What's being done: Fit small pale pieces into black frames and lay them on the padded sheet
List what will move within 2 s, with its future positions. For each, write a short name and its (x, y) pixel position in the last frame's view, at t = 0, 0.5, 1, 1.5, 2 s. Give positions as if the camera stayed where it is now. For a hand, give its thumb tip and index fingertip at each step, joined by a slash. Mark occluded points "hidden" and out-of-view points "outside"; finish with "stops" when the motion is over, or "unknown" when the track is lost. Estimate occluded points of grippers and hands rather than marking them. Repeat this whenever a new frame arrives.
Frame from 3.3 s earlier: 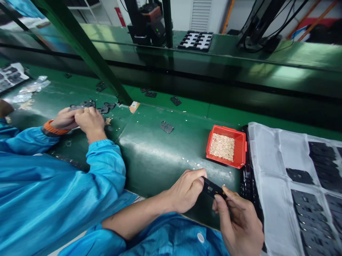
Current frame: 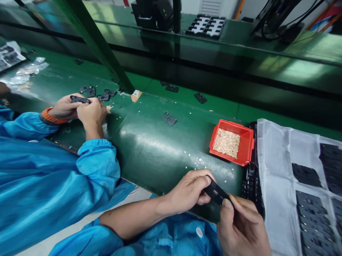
black plastic frame: (217, 193) (217, 190) (222, 195) (231, 184) (305, 166)
left hand: (214, 177)/(212, 189) (210, 179)/(208, 193) (221, 194)/(208, 199) (230, 180)/(212, 183) (316, 163)/(320, 161)
right hand: (225, 199)/(229, 199) (228, 191)/(229, 191) (233, 194)/(230, 196) (246, 202)/(238, 197) (226, 201)/(218, 199)

